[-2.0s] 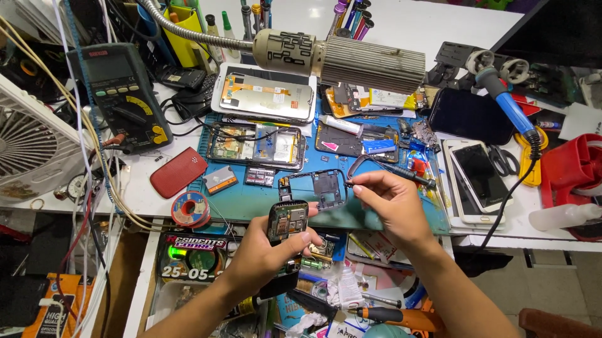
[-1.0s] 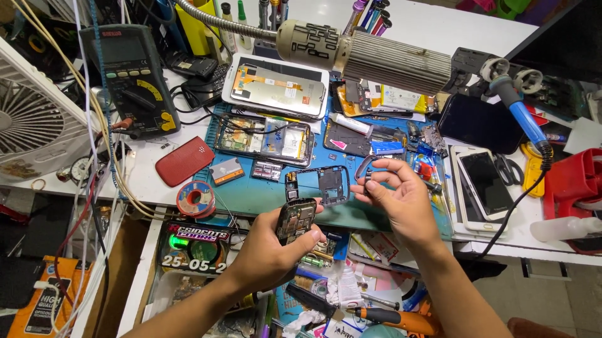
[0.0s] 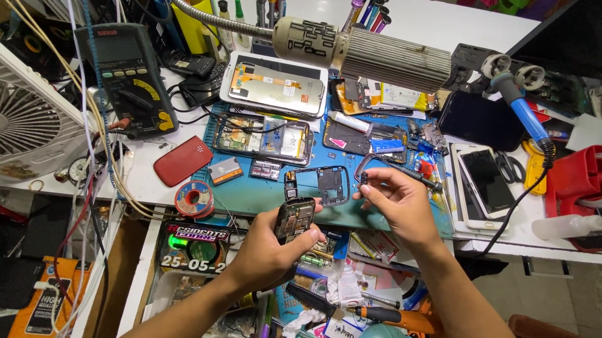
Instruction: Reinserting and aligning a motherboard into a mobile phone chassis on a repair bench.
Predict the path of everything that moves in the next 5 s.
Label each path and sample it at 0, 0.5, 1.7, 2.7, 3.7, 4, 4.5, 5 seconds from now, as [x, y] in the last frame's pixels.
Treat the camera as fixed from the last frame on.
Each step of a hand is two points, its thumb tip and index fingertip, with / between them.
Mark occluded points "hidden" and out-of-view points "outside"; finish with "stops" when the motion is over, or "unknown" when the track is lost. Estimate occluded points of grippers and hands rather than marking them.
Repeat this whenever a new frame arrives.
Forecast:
phone body with exposed motherboard and keypad: [293, 228] [294, 229] [303, 239] [302, 239] [275, 231] [293, 243] [280, 228] [281, 228]
black phone chassis frame: [317, 186] [317, 186] [323, 197] [328, 197] [348, 174] [340, 266] [319, 237] [318, 225]
tiny black phone component: [363, 178] [345, 200] hidden hidden hidden hidden hidden hidden
left hand: [317, 232]/[322, 215] [317, 233]/[323, 215] [323, 247]/[324, 241] [324, 247]/[328, 232] [291, 211]/[307, 197] [315, 225]/[321, 211] [304, 216]/[300, 198] [310, 222]/[304, 197]
right hand: [363, 190]/[361, 175] [355, 200]/[353, 189] [347, 195]/[353, 193] [351, 199]/[354, 192] [372, 186]/[374, 170] [345, 228]/[350, 218] [343, 213]/[335, 200] [307, 237]/[319, 198]

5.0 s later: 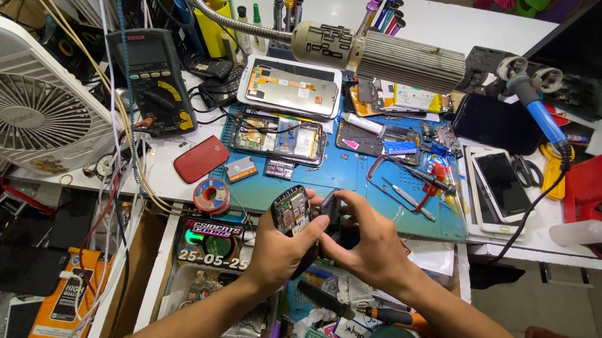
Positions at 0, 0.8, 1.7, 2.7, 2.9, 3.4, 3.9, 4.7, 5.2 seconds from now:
phone body with exposed motherboard and keypad: [294, 225] [296, 228] [302, 210] [301, 202] [301, 202] [305, 205] [308, 208] [314, 207] [316, 208]
black phone chassis frame: [331, 223] [337, 228] [359, 206] [349, 215] [348, 216] [350, 202] [352, 200] [355, 201] [344, 202]
left hand: [324, 220]/[318, 196] [318, 210]/[321, 196] [299, 216]/[293, 170] [309, 202]/[299, 167] [307, 202]/[298, 169] [310, 208]/[308, 178] [313, 212]/[314, 181] [314, 215]/[317, 186] [309, 215]/[333, 189]
right hand: [320, 235]/[332, 197] [347, 219]/[333, 188] [377, 201]/[361, 167] [363, 213]/[351, 173] [362, 214]/[350, 173] [365, 207]/[358, 159] [370, 202]/[358, 157] [372, 206]/[362, 156] [348, 214]/[355, 174]

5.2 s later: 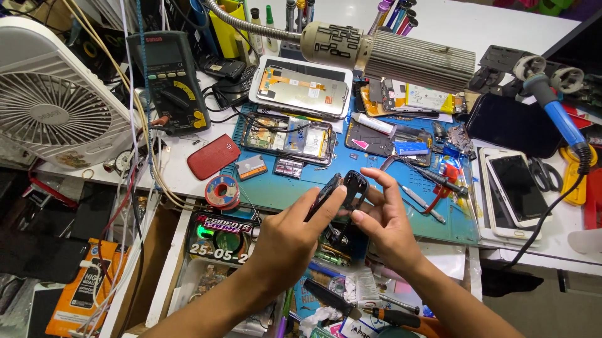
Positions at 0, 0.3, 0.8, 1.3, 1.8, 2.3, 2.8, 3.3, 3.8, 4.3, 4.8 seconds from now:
phone body with exposed motherboard and keypad: [322, 207] [332, 204] [340, 201] [340, 200] [340, 201] [338, 201] [333, 202] [333, 201] [333, 203] [332, 202] [328, 208]
left hand: [315, 214]/[339, 188] [328, 214]/[350, 198] [340, 218]/[353, 207] [348, 220]/[352, 210] [349, 222]/[353, 212] [349, 222]/[352, 211] [345, 221]/[349, 210] [343, 221]/[347, 209] [342, 222]/[345, 210] [343, 225]/[345, 211] [330, 219]/[341, 190]
right hand: [354, 214]/[362, 174] [346, 218]/[358, 178] [342, 222]/[358, 181] [340, 224]/[360, 184] [340, 227]/[361, 187] [341, 228]/[358, 189] [342, 229]/[357, 189] [344, 227]/[356, 188] [343, 226]/[357, 186] [343, 227]/[358, 188] [342, 223]/[348, 180]

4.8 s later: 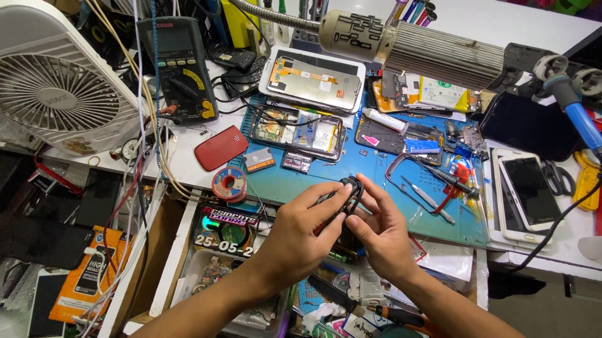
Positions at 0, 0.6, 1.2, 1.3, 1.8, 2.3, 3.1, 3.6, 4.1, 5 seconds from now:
phone body with exposed motherboard and keypad: [339, 205] [337, 207] [348, 209] [353, 213] [352, 216] [354, 219] [351, 216] [349, 214] [354, 215] [359, 219]
black phone chassis frame: [352, 203] [347, 204] [368, 205] [374, 209] [375, 214] [377, 219] [374, 214] [372, 212] [373, 214] [379, 219]
left hand: [341, 216]/[353, 187] [337, 212]/[351, 179] [356, 238]/[369, 199] [358, 242]/[370, 203] [357, 246]/[368, 203] [355, 248]/[373, 210] [356, 243]/[368, 203] [356, 240]/[371, 203] [356, 243]/[371, 208] [359, 248]/[374, 217]
right hand: [352, 221]/[358, 177] [347, 215]/[353, 175] [363, 233]/[375, 183] [366, 238]/[378, 189] [367, 244]/[381, 199] [365, 245]/[377, 200] [367, 243]/[372, 192] [364, 239]/[367, 189] [369, 241]/[373, 190] [372, 244]/[385, 192]

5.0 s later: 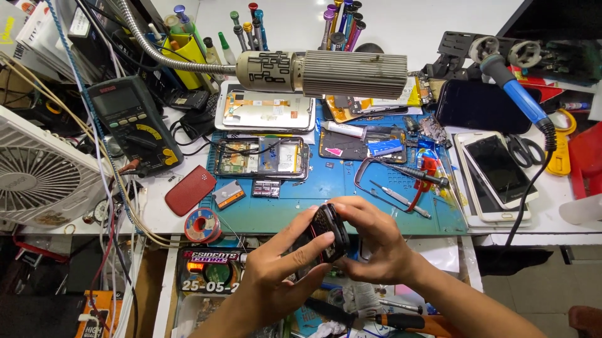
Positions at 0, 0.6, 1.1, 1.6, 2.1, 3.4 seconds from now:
phone body with exposed motherboard and keypad: [318, 238] [319, 235] [319, 234] [320, 232] [305, 248] [318, 242]
black phone chassis frame: [337, 234] [332, 232] [330, 231] [328, 230] [310, 237] [324, 241]
left hand: [326, 266]/[328, 235] [326, 267]/[323, 232] [326, 266]/[322, 229] [324, 265]/[320, 226] [291, 221]/[310, 199] [312, 246]/[319, 210]
right hand: [338, 260]/[337, 207] [339, 262]/[332, 207] [336, 260]/[328, 205] [335, 259]/[328, 204] [339, 222]/[328, 197] [341, 240]/[332, 207]

